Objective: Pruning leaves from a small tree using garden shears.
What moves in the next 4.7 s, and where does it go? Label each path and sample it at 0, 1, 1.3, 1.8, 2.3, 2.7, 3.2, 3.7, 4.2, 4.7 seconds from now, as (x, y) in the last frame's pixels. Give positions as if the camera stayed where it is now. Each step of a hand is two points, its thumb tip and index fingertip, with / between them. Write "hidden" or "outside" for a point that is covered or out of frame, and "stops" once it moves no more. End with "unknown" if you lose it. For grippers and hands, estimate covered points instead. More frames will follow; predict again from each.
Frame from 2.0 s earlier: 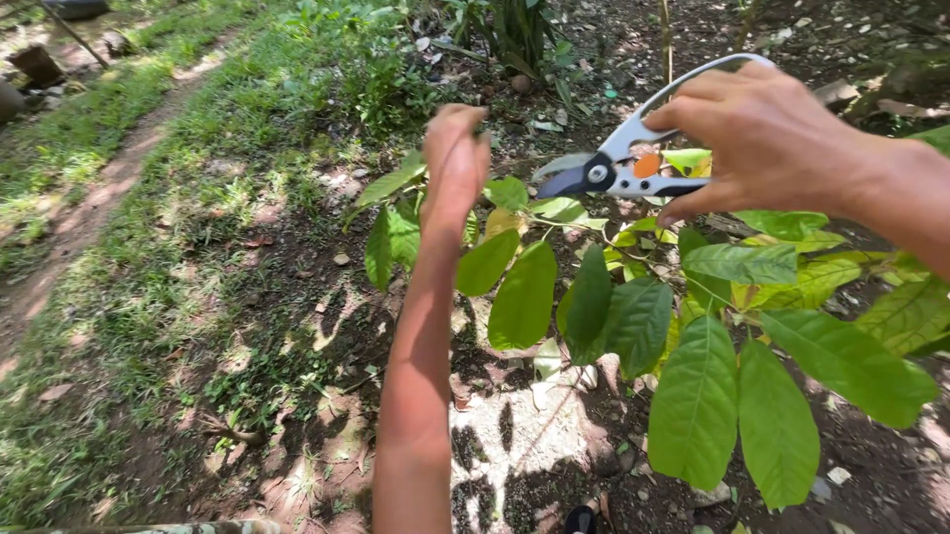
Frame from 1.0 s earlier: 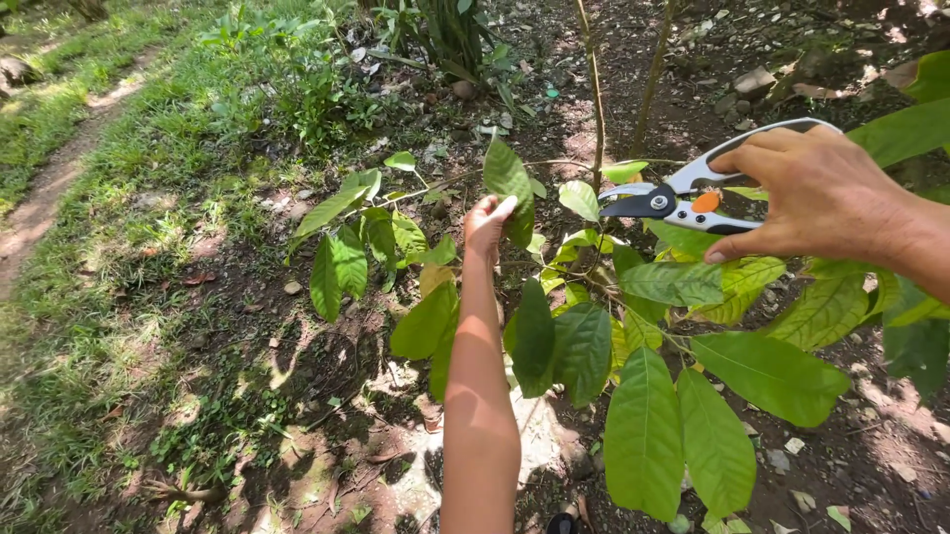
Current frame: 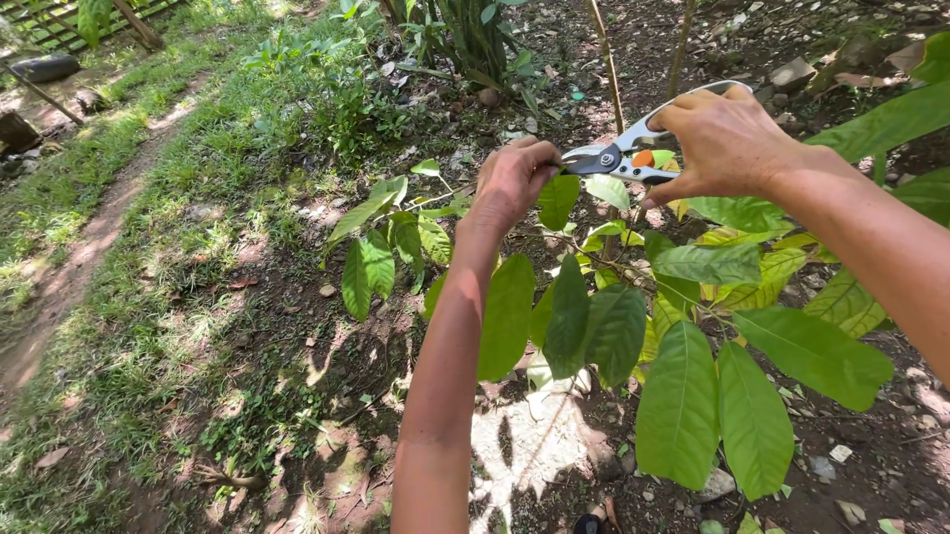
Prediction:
silver and black garden shears: (635, 156) (614, 178) (608, 185) (698, 215) (740, 212) (735, 202) (713, 204) (680, 201) (658, 209) (648, 209)
left hand: (558, 166)/(555, 165) (568, 176)/(569, 172) (572, 179)/(574, 173) (565, 187)/(569, 195) (569, 254)/(543, 247) (577, 200)/(576, 192) (573, 190)/(579, 186) (574, 183)/(581, 187) (582, 198)/(576, 197) (591, 201)/(588, 196)
right hand: (647, 214)/(659, 125) (632, 226)/(636, 158) (625, 233)/(630, 171) (728, 258)/(725, 196) (770, 259)/(769, 189) (755, 256)/(763, 178) (732, 256)/(749, 176) (688, 250)/(705, 181) (662, 257)/(679, 195) (653, 256)/(668, 192)

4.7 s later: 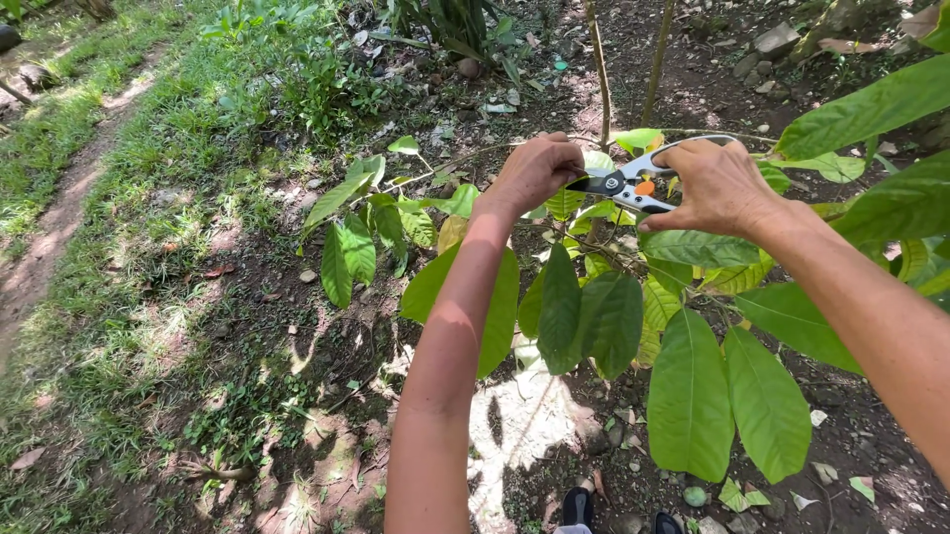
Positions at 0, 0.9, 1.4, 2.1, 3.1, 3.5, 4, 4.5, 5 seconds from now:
silver and black garden shears: (638, 182) (627, 185) (610, 191) (633, 205) (826, 142) (826, 136) outside outside outside
left hand: (579, 176)/(576, 171) (578, 180)/(583, 173) (580, 185)/(587, 175) (546, 151)/(553, 122) (701, 178)/(691, 180) (695, 196)/(699, 218) (835, 197)/(831, 197) (883, 133)/(883, 123) outside/(947, 125)
right hand: (644, 233)/(660, 164) (637, 232)/(650, 171) (621, 236)/(630, 176) (653, 251)/(651, 189) (820, 204)/(870, 131) (822, 196)/(867, 133) outside outside outside

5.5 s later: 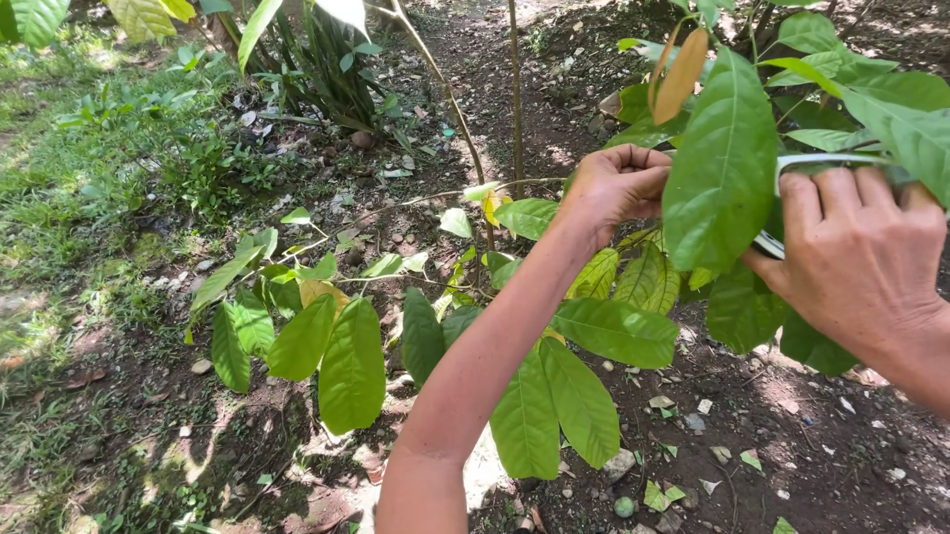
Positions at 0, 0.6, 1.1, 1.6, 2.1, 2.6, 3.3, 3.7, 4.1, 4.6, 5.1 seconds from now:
silver and black garden shears: (781, 205) (762, 200) (735, 198) (702, 221) (678, 196) (647, 184) (636, 169) (634, 166) (618, 167) (613, 169) (629, 183)
left hand: (671, 169)/(669, 166) (673, 171)/(668, 171) (676, 186)/(672, 176) (579, 170)/(574, 173) (585, 164)/(582, 170) (565, 141)/(567, 145) (571, 149)/(568, 148) (568, 147)/(565, 146) (572, 154)/(568, 154) (572, 164)/(569, 163) (540, 113)/(538, 113)
right hand: (739, 253)/(808, 192) (732, 248)/(783, 176) (731, 239)/(771, 174) (708, 266)/(759, 196) (687, 239)/(725, 184) (661, 227)/(698, 179) (650, 214)/(674, 141) (673, 185)/(684, 155) (653, 182)/(656, 154) (647, 180)/(646, 157) (660, 192)/(664, 166)

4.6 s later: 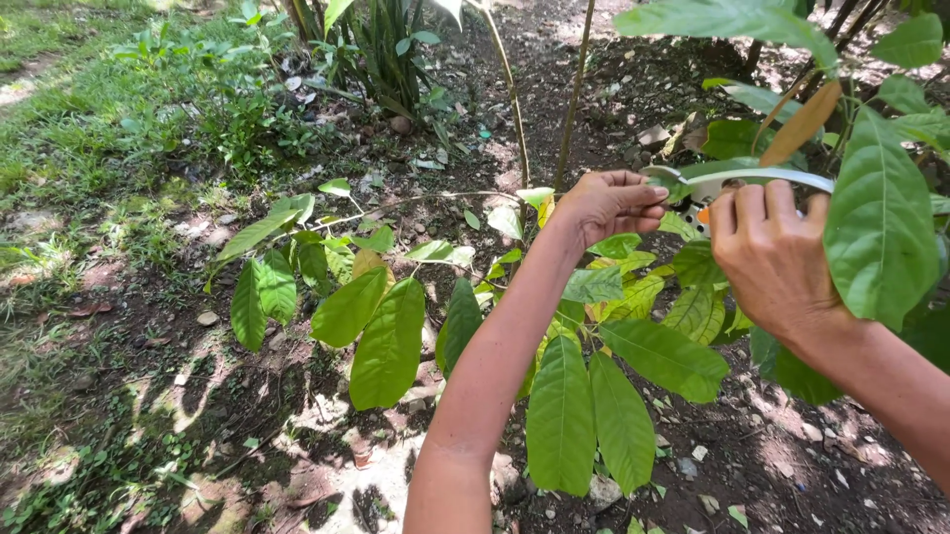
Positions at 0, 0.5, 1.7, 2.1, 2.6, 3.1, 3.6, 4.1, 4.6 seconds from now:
silver and black garden shears: (708, 205) (721, 221) (721, 244) (720, 217) (711, 199) (702, 194) (699, 187) (693, 180) (711, 183)
left hand: (658, 192)/(652, 189) (640, 135)/(629, 134) (658, 94)/(659, 50) (659, 102)/(665, 54) (650, 105)/(643, 58) (639, 109)/(629, 53) (636, 120)/(630, 49) (640, 129)/(637, 51) (638, 154)/(634, 67)
right hand: (743, 222)/(748, 199) (752, 237)/(765, 211) (735, 250)/(706, 258) (734, 220)/(700, 235) (726, 204)/(695, 222) (720, 205)/(699, 224) (722, 190)/(689, 212) (714, 184)/(687, 210) (731, 190)/(696, 208)

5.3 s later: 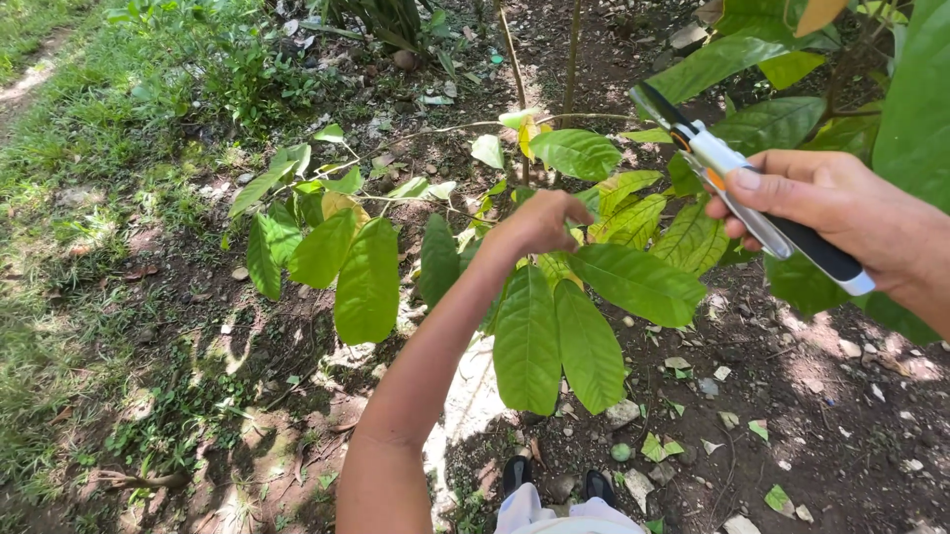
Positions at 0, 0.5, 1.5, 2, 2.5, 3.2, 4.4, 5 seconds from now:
silver and black garden shears: (724, 168) (760, 183) (745, 326) (701, 302) (692, 286) (685, 284) (666, 272) (655, 261)
left hand: (575, 247)/(588, 224) (623, 270)/(604, 262) (645, 244)/(637, 234) (632, 244)/(617, 231) (627, 235)/(612, 219) (626, 236)/(615, 227) (614, 232)/(612, 238) (612, 230)/(611, 237)
right hand: (737, 184)/(725, 187) (769, 195)/(751, 207) (749, 327)/(737, 338) (712, 300)/(687, 305) (702, 285)/(683, 294) (694, 289)/(679, 290) (672, 274)/(657, 275) (661, 268)/(649, 270)

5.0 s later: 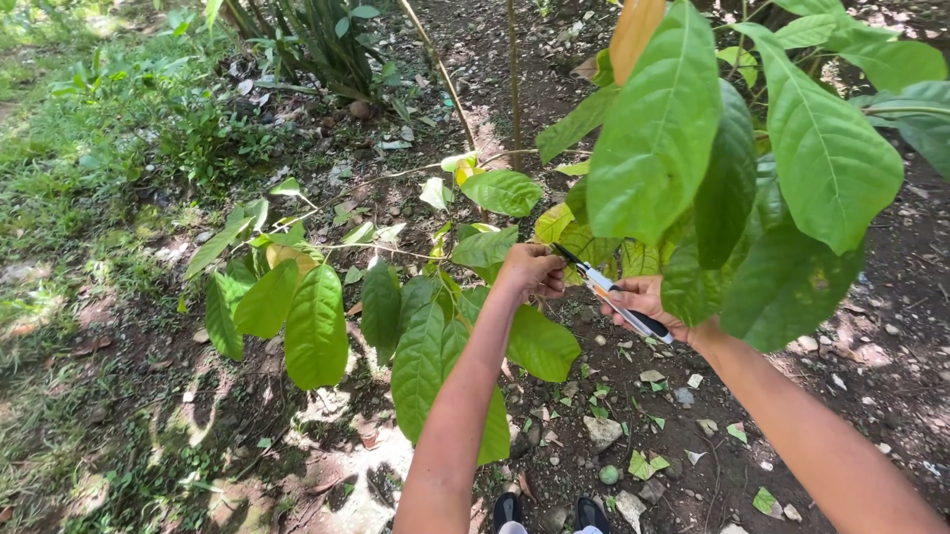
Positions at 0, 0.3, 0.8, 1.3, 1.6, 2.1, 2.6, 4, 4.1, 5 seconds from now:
silver and black garden shears: (606, 286) (601, 291) (617, 309) (751, 436) (831, 335) (751, 284) (734, 286) (677, 254) (670, 251) (637, 235)
left hand: (562, 260)/(562, 266) (559, 262)/(559, 267) (581, 239)/(554, 248) (699, 197)/(708, 182) (654, 215)/(657, 200) (609, 228)/(609, 208) (600, 231)/(600, 203) (577, 240)/(585, 221) (572, 238)/(581, 221) (553, 233)/(562, 212)
right hand: (612, 293)/(602, 295) (607, 300)/(603, 299) (617, 320)/(624, 325) (763, 486)/(732, 431) (867, 398)/(836, 343) (777, 308)/(742, 287) (753, 317)/(733, 300) (702, 284)/(685, 263) (700, 278)/(680, 258) (663, 259)/(656, 244)

